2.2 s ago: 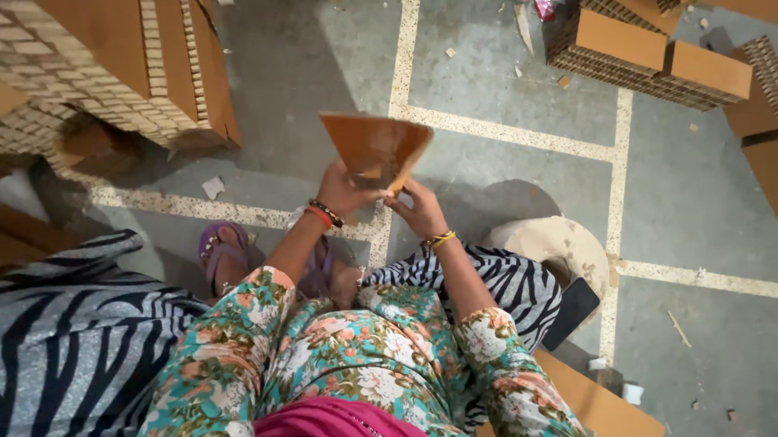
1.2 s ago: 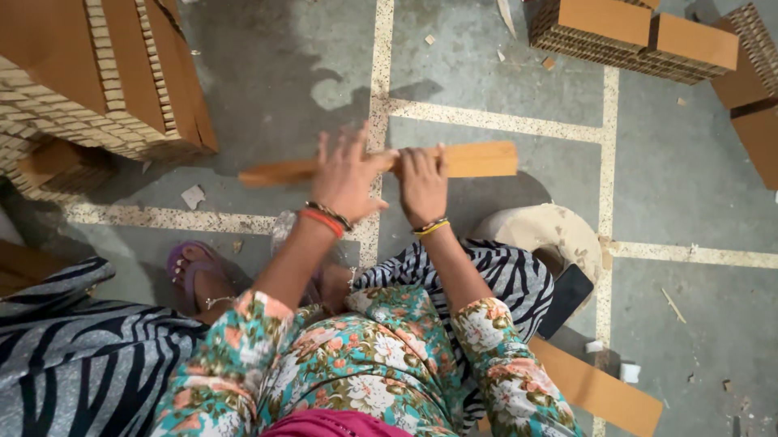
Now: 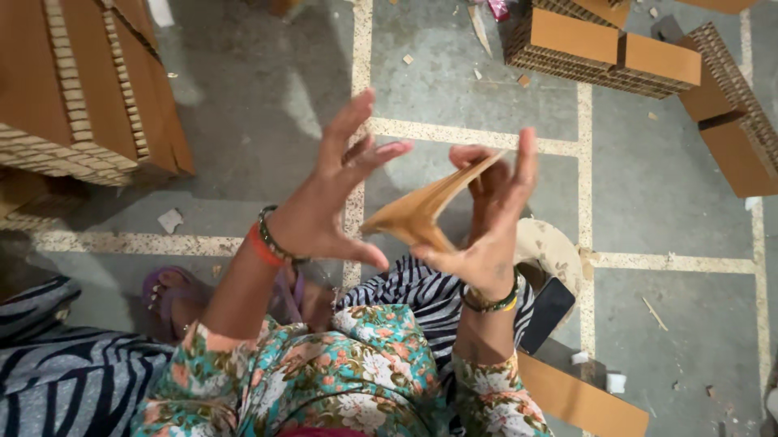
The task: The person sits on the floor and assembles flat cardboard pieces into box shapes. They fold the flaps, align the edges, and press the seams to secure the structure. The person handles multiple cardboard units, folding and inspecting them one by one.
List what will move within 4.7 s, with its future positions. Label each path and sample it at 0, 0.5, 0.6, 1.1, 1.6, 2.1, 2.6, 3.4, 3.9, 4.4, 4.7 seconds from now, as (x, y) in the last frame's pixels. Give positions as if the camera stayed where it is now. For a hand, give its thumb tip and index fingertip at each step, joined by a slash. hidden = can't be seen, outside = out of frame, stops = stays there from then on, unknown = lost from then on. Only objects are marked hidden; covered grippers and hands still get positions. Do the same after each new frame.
notched orange cardboard strip with folded edge: (425, 206) (401, 240) (407, 238) (376, 216) (392, 237) (363, 210) (367, 224) (349, 211) (346, 232) (350, 196) (312, 202)
left hand: (392, 264)/(409, 157) (377, 276)/(401, 225) (376, 258)/(393, 224) (370, 256)/(366, 197) (363, 269)/(372, 227) (350, 246)/(351, 212) (351, 252)/(354, 224) (343, 260)/(343, 213) (352, 246)/(352, 228) (354, 239)/(343, 230) (342, 247)/(338, 228)
right hand: (410, 249)/(529, 142) (372, 263)/(436, 220) (377, 249)/(432, 220) (360, 262)/(410, 164) (356, 255)/(410, 219) (347, 252)/(394, 185) (349, 245)/(388, 209) (342, 242)/(366, 195) (350, 239)/(378, 207) (350, 242)/(377, 195) (341, 248)/(362, 198)

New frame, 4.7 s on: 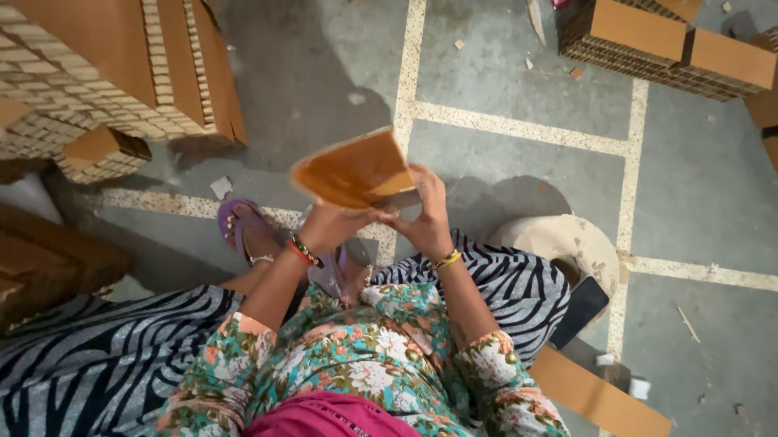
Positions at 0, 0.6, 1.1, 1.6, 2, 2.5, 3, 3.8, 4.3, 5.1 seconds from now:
notched orange cardboard strip with folded edge: (355, 172) (358, 212) (373, 188) (357, 187) (326, 185) (168, 145) (276, 144) (399, 137) (390, 172) (370, 188)
long honeycomb cardboard block: (593, 392) (593, 392) (618, 406) (660, 431) (760, 317) (399, 172) (433, 138) (390, 159) (382, 146) (382, 146)
left hand: (379, 218)/(377, 200) (391, 217)/(381, 194) (402, 221)/(394, 211) (405, 231)/(398, 217) (384, 214)/(368, 195) (164, 177)/(121, 166) (297, 163)/(298, 158) (344, 198)/(334, 160) (274, 176)/(265, 163) (336, 200)/(335, 178)
right hand: (379, 218)/(404, 171) (424, 227)/(436, 191) (579, 412)/(613, 370) outside/(677, 430) (713, 331)/outside (382, 192)/(372, 146) (448, 197)/(452, 180) (460, 180)/(460, 153) (439, 196)/(437, 167) (411, 200)/(404, 178)

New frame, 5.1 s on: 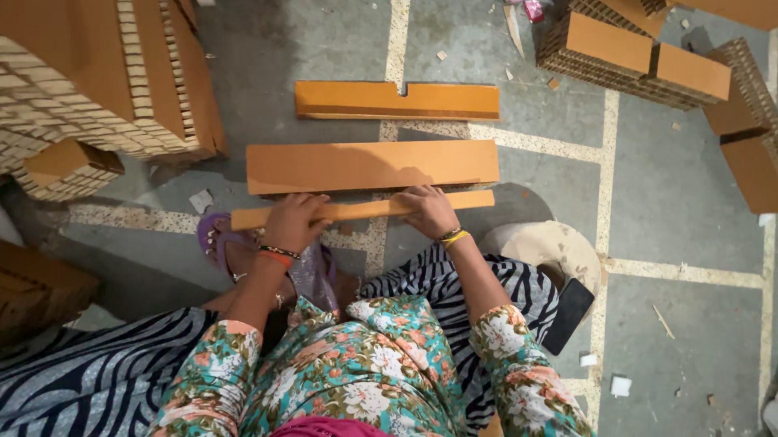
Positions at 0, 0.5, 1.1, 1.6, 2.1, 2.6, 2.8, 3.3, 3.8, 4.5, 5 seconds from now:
notched orange cardboard strip with folded edge: (362, 210) (363, 212) (370, 188) (368, 182) (366, 179) (368, 175) (365, 184) (387, 198) (365, 191) stops
long honeycomb cardboard block: (372, 165) (372, 165) (372, 165) (368, 158) (366, 159) (367, 159) (367, 165) (389, 181) (366, 173) stops
left hand: (328, 224)/(326, 201) (329, 214)/(327, 201) (334, 204)/(327, 180) (333, 203)/(340, 135) (341, 192)/(338, 135) (349, 195)/(339, 140) (344, 202)/(341, 146) (312, 198)/(306, 157) (249, 155)/(234, 138) (262, 176)/(224, 152) (372, 210)/(364, 153)
right hand: (405, 220)/(396, 198) (404, 220)/(398, 201) (406, 198)/(400, 176) (408, 189)/(400, 172) (363, 193)/(367, 131) (365, 190)/(368, 135) (362, 201)/(374, 143) (460, 221)/(471, 168) (491, 196)/(490, 171) (482, 169)/(481, 162) (400, 181)/(422, 150)

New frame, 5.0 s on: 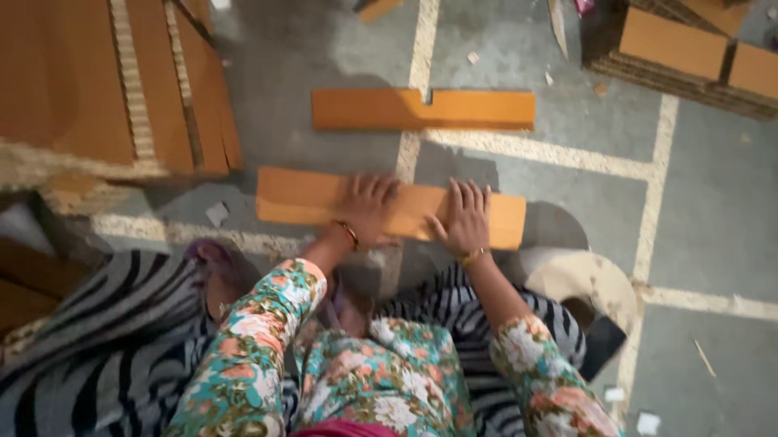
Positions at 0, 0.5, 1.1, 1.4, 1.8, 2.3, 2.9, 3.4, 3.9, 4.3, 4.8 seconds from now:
notched orange cardboard strip with folded edge: (391, 223) (392, 202) (396, 226) (395, 213) (397, 209) (390, 217) (401, 205) (400, 220) (398, 212) stops
left hand: (397, 240)/(393, 179) (396, 228)/(397, 173) (408, 232)/(407, 184) (407, 231)/(404, 180) (408, 227)/(406, 173) (347, 236)/(354, 176) (346, 225)/(348, 170) (360, 235)/(360, 171) (423, 214)/(419, 181) (427, 228)/(420, 182) (330, 229)/(326, 167)
right hand: (429, 214)/(455, 182) (434, 191)/(451, 174) (401, 216)/(419, 185) (409, 196)/(415, 182) (410, 187)/(416, 173) (444, 215)/(457, 178) (482, 206)/(492, 181) (460, 213)/(479, 182) (426, 195)/(432, 177) (428, 195)/(434, 181) (476, 205)/(485, 182)

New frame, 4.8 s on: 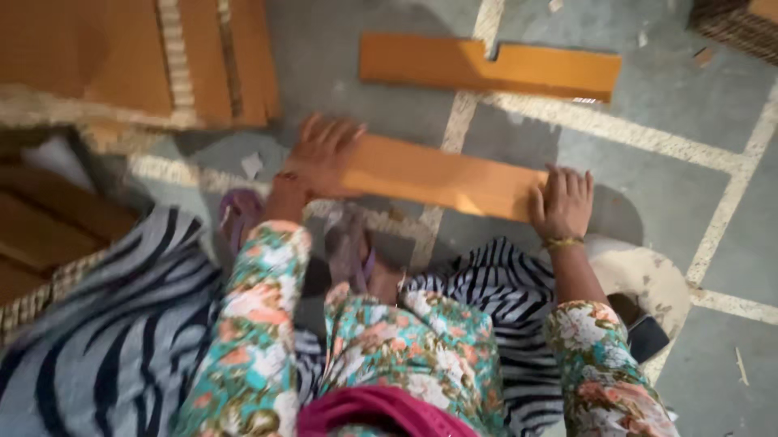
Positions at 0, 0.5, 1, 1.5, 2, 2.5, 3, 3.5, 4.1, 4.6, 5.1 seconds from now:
notched orange cardboard strip with folded edge: (438, 192) (434, 181) (458, 185) stops
long honeycomb cardboard block: (440, 171) (435, 165) (443, 163) (451, 162) (455, 153) (463, 163) stops
notched orange cardboard strip with folded edge: (489, 68) (489, 68) (489, 68) (486, 67) (483, 63) (476, 85) (563, 168) (528, 188) (608, 183) (539, 170) (512, 172)
left hand: (365, 198)/(368, 131) (352, 189)/(357, 122) (398, 90)/(383, 65) (391, 91)/(394, 19) (380, 92)/(378, 37) (404, 81)/outside (512, 255)/(589, 223) (490, 262)/(620, 200) (599, 223)/(674, 210) (536, 244)/(643, 169) (508, 210)/(569, 171)
right hand: (528, 190)/(543, 165) (527, 183)/(542, 171) (468, 170)/(491, 151) (474, 165)/(494, 145) (475, 158)/(496, 139) (488, 158)/(528, 128) (476, 211)/(551, 165) (499, 219)/(610, 167) (561, 186)/(644, 178) (496, 186)/(630, 136) (512, 166)/(559, 159)

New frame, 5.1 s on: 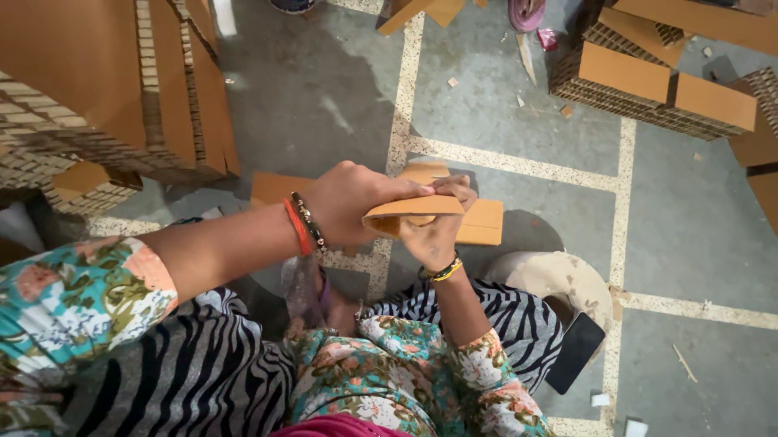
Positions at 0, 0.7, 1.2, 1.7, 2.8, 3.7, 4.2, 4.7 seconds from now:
notched orange cardboard strip with folded edge: (411, 206) (457, 75) (433, 124) (400, 200) (385, 216) (410, 191) (435, 182) (404, 168)
left hand: (398, 230)/(432, 191) (392, 91)/(385, 78) (274, 121)/(283, 120) (382, 259)/(379, 127) (386, 222)/(387, 203) (404, 212)/(424, 155) (429, 185)/(448, 161) (403, 201)/(391, 111)
right hand: (406, 200)/(436, 188) (453, 179)/(431, 154) (594, 205)/(579, 176) (389, 212)/(404, 176) (400, 225)/(404, 202) (396, 207)/(404, 176) (424, 186)/(428, 170) (402, 202)/(404, 184)

